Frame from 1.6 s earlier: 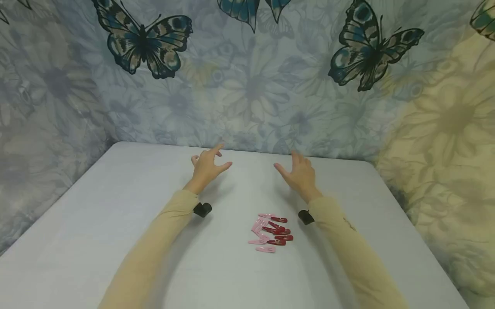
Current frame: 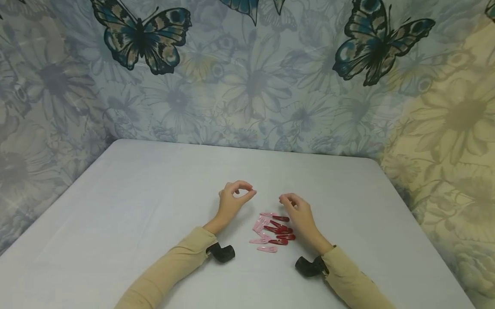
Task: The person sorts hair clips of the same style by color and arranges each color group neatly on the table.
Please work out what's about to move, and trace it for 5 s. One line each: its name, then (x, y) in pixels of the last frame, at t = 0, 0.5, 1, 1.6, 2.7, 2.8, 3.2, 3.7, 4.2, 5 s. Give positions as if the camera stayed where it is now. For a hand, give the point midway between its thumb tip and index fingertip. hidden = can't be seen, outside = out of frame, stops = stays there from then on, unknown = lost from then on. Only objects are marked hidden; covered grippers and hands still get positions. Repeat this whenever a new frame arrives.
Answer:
pink hair clip: (267, 215) (267, 215) (267, 215) (268, 215) (270, 213) (270, 212) (269, 212) (266, 210) (246, 198) (206, 182)
left hand: (260, 191) (266, 200) (271, 210) (274, 216) (277, 214) (278, 214) (274, 213) (272, 212) (253, 200) (212, 182)
right hand: (287, 200) (278, 217) (276, 222) stops

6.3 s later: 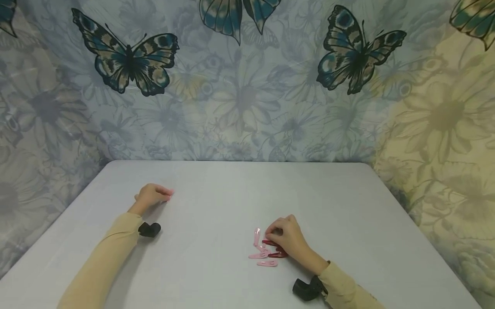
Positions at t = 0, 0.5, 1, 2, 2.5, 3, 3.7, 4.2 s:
pink hair clip: (267, 233) (267, 233) (267, 230) (256, 216) (243, 208) (228, 202) (203, 197) (188, 194)
right hand: (273, 237) (274, 236) (273, 230) (265, 211) (249, 206) (233, 200) (209, 195) (193, 190)

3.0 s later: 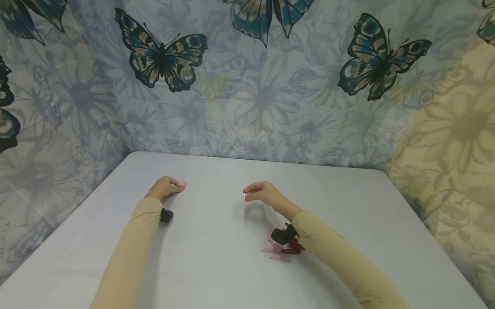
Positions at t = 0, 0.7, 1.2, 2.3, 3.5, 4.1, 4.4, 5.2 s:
pink hair clip: (245, 197) (222, 191) (208, 188) (194, 187) stops
right hand: (251, 196) (227, 190) (212, 184) (201, 182) (199, 184) (198, 185) (199, 184) (217, 181)

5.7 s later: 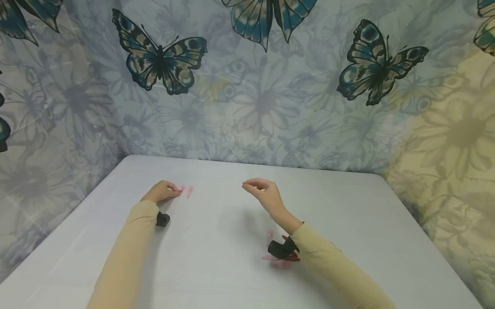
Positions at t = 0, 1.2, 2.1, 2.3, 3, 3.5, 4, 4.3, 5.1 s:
pink hair clip: (270, 237) (270, 237) (270, 237) (270, 236) (268, 233) (270, 230) (261, 224) (250, 217) (231, 198)
right hand: (249, 185) (278, 222) (277, 236) (277, 236) (278, 234) (279, 228) (267, 220) (256, 214) (236, 197)

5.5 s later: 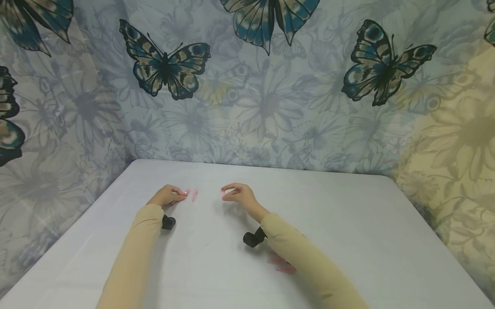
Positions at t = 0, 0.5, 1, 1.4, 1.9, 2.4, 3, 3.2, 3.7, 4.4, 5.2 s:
pink hair clip: (224, 196) (217, 192) (213, 194) (207, 194) stops
right hand: (228, 195) (223, 192) (218, 191) (212, 193) (211, 195) (211, 194) (210, 194) (209, 195) (209, 195) (208, 195) (212, 190)

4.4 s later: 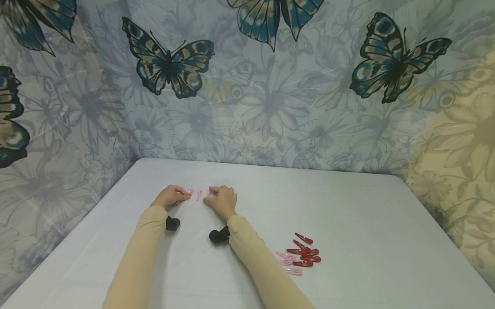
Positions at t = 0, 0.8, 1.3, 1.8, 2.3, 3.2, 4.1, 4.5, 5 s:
right hand: (212, 194) (216, 189) (230, 180) (243, 184) (256, 191) (293, 240) (297, 258) (293, 257) (295, 255)

